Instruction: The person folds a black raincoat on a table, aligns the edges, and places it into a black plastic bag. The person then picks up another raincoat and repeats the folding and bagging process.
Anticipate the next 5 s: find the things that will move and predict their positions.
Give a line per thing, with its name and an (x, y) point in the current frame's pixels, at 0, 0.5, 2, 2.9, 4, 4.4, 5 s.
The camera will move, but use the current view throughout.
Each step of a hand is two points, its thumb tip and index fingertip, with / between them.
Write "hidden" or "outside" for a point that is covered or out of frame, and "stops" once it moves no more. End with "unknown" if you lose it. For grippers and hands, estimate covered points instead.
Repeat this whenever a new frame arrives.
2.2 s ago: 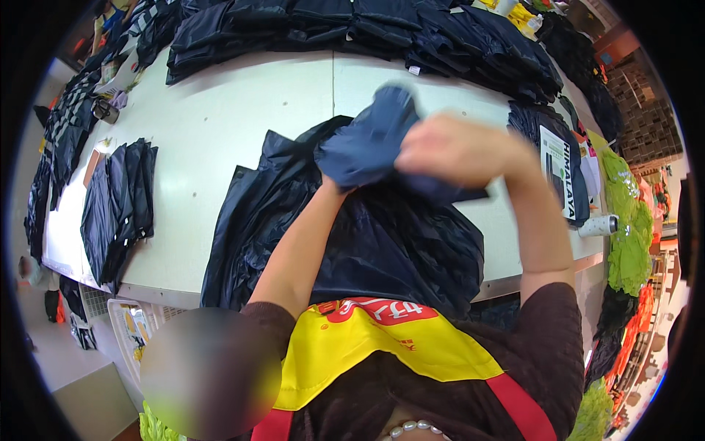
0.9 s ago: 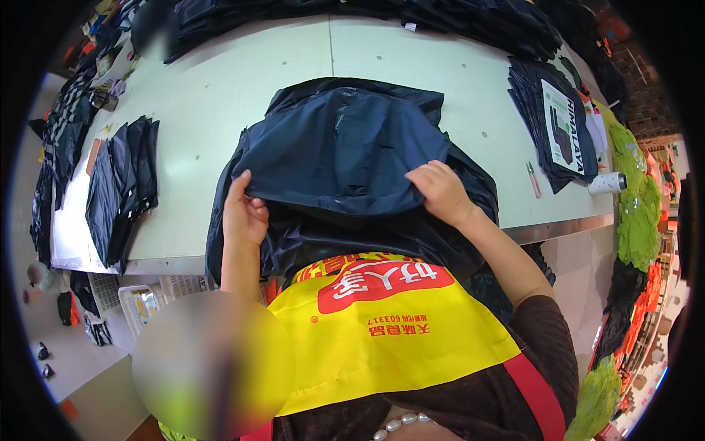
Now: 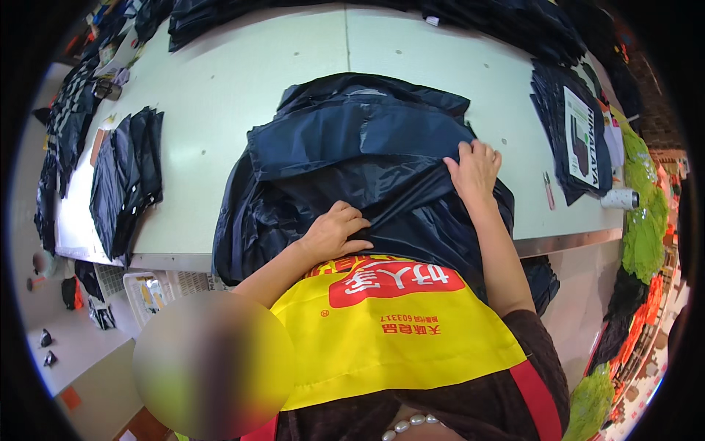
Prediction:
dark navy raincoat: (361, 182) (359, 180) (343, 175) (348, 180) (347, 178) (351, 177) (354, 179)
pink-handled thread snips: (549, 191) (549, 191) (371, 79) (295, 79) (328, 94) (315, 108) (327, 109)
left hand: (365, 239)/(366, 225) (257, 147)/(260, 157) (259, 117)/(268, 121) (293, 116)/(286, 96) (297, 113)/(296, 105) (308, 120)/(308, 109) (311, 121)/(310, 111)
right hand: (450, 151)/(461, 148) (372, 239)/(357, 209) (369, 97)/(368, 96) (288, 95)/(299, 99) (342, 93)/(343, 107) (325, 115)/(336, 122) (339, 117)/(349, 124)

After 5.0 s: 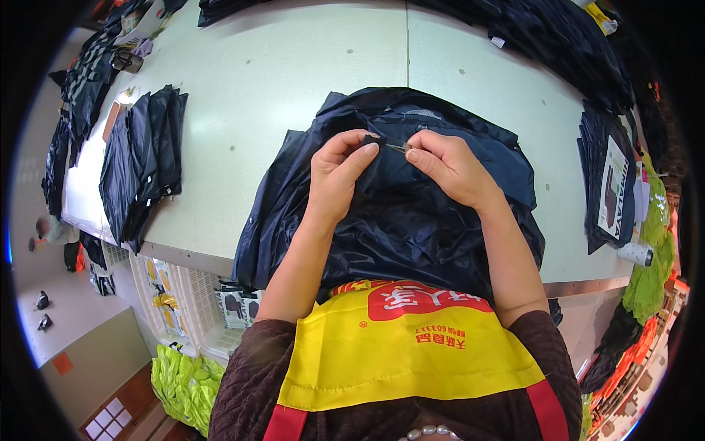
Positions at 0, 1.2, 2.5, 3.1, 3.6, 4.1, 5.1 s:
dark navy raincoat: (394, 201) (408, 202) (422, 203) (403, 201) (395, 195) (396, 197) (400, 204)
pink-handled thread snips: (401, 148) (539, 187) hidden (545, 188) stops
left hand: (372, 149)/(372, 136) (262, 106)/(253, 100) (411, 229)/(420, 203) (434, 233)/(447, 215) (431, 252)/(433, 211) (331, 162)/(322, 142) (391, 185)/(391, 178)
right hand: (409, 155)/(414, 160) (531, 187)/(532, 188) (503, 187)/(503, 180) (498, 215)/(505, 227) (419, 192)/(421, 165) (413, 186)/(413, 166) (428, 213)/(433, 187)

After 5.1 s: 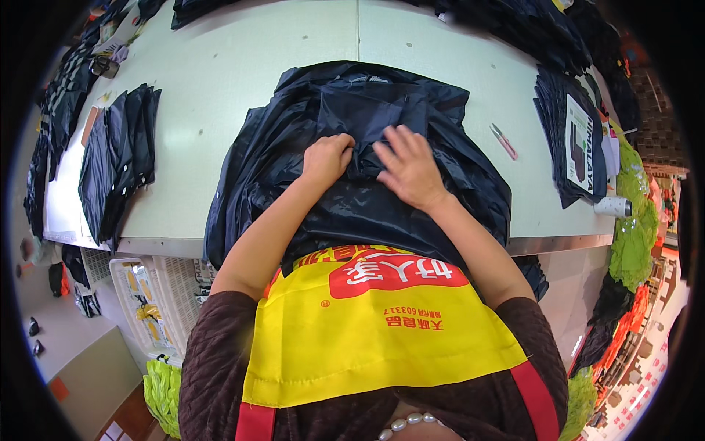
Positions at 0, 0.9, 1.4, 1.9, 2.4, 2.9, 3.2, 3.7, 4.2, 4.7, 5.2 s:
dark navy raincoat: (361, 171) (342, 156) (344, 158) (341, 161) (358, 162) (354, 162) (355, 159) (363, 153) (358, 156) (360, 157) (347, 152)
left hand: (349, 149)/(349, 143) (369, 168)/(370, 151) (377, 156)/(376, 139) (378, 142)/(376, 125) (368, 119)/(367, 105) (357, 93)/(353, 87) (353, 83)/(351, 83) (340, 77)/(341, 74) (345, 89)/(341, 82) (363, 90)/(357, 83) (408, 86)/(398, 83)
right hand: (386, 168)/(387, 142) (381, 161)/(382, 154) (383, 146)/(384, 140) (384, 130)/(384, 122) (378, 115)/(379, 105) (370, 91)/(370, 81) (366, 95)/(371, 87) (371, 99)/(357, 85) (359, 88)/(367, 83) (411, 87)/(418, 83) (426, 80)/(417, 77)

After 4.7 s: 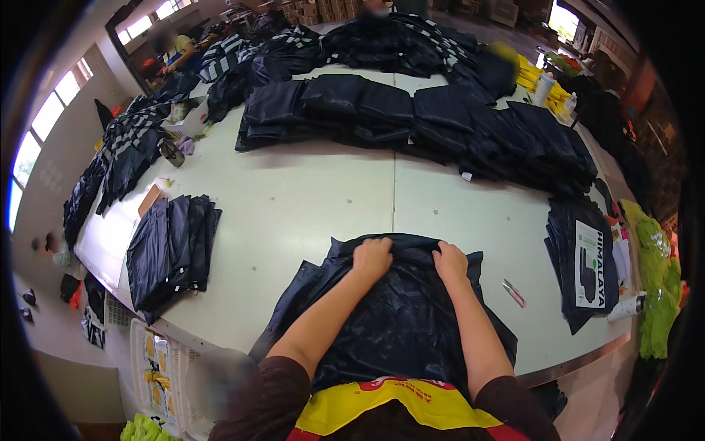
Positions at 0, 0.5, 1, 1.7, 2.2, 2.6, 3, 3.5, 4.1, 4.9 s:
dark navy raincoat: (388, 311) (377, 307) (407, 314) (390, 313) (389, 320) (379, 316) (375, 315) (368, 318) (369, 321) (365, 326)
pink-handled thread snips: (514, 293) (514, 293) (514, 293) (514, 293) (515, 289) (516, 285) (517, 282) (456, 262) (323, 265) (318, 272)
left hand: (394, 256)/(389, 250) (431, 254)/(423, 251) (433, 257)/(436, 249) (456, 261)/(454, 256) (411, 241)/(408, 243) (322, 259)/(302, 254) (318, 282)/(309, 278) (331, 276)/(320, 270) (321, 265)/(325, 267) (317, 268)/(319, 269)
right hand: (435, 252)/(441, 247) (446, 247)/(440, 244) (452, 261)/(455, 240) (462, 259)/(459, 253) (471, 251)/(471, 248) (493, 256)/(491, 244) (519, 286)/(523, 278) (470, 261)/(458, 261) (338, 261)/(342, 258) (335, 269)/(344, 264)

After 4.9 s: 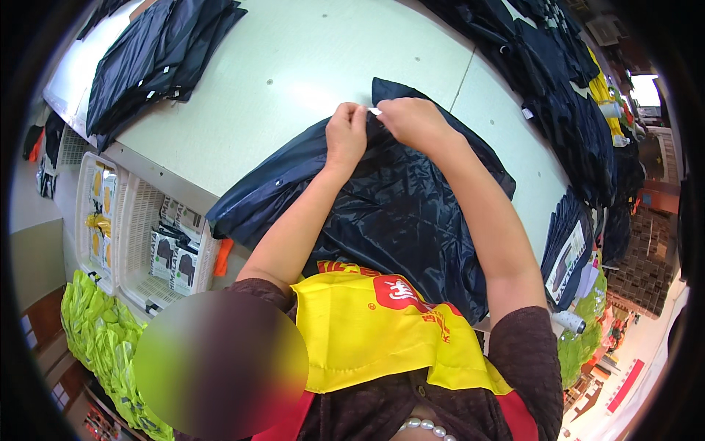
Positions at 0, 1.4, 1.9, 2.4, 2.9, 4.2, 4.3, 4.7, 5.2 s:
dark navy raincoat: (386, 198) (471, 214) (438, 137) (426, 149) (430, 177) (430, 186) (432, 185) (430, 185) (428, 191)
pink-handled thread snips: (377, 111) hidden (400, 231) (413, 263) (441, 231) (445, 236) (425, 246) (412, 250) (445, 278)
right hand: (386, 119)/(395, 118) (681, 218)/(680, 218) (388, 230)/(404, 199) (413, 259)/(414, 254) (424, 225)/(423, 208) (416, 218)/(422, 214) (397, 230)/(410, 218) (394, 240)/(403, 239) (433, 271)/(432, 256)

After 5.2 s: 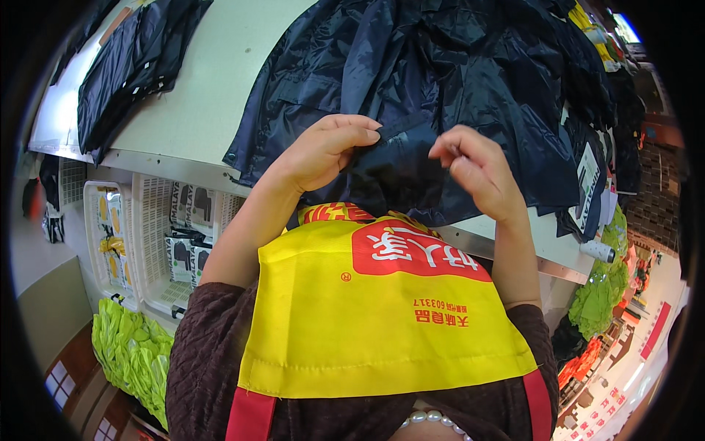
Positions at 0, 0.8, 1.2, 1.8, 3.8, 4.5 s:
dark navy raincoat: (419, 97) (421, 95) (416, 88) (392, 100) (440, 74) (416, 66)
pink-handled thread snips: (454, 151) (448, 149) (446, 149) hidden (255, 168) (259, 160)
left hand: (369, 131)/(380, 131) (377, 133)/(389, 132) (392, 190)/(402, 162) (413, 126)/(401, 131) (235, 180)/(239, 165) (247, 173)/(250, 174)
right hand: (444, 169)/(438, 155) (436, 145)/(431, 127) (427, 157)/(441, 151) (440, 108)/(449, 110) (260, 181)/(265, 174) (245, 159)/(254, 159)

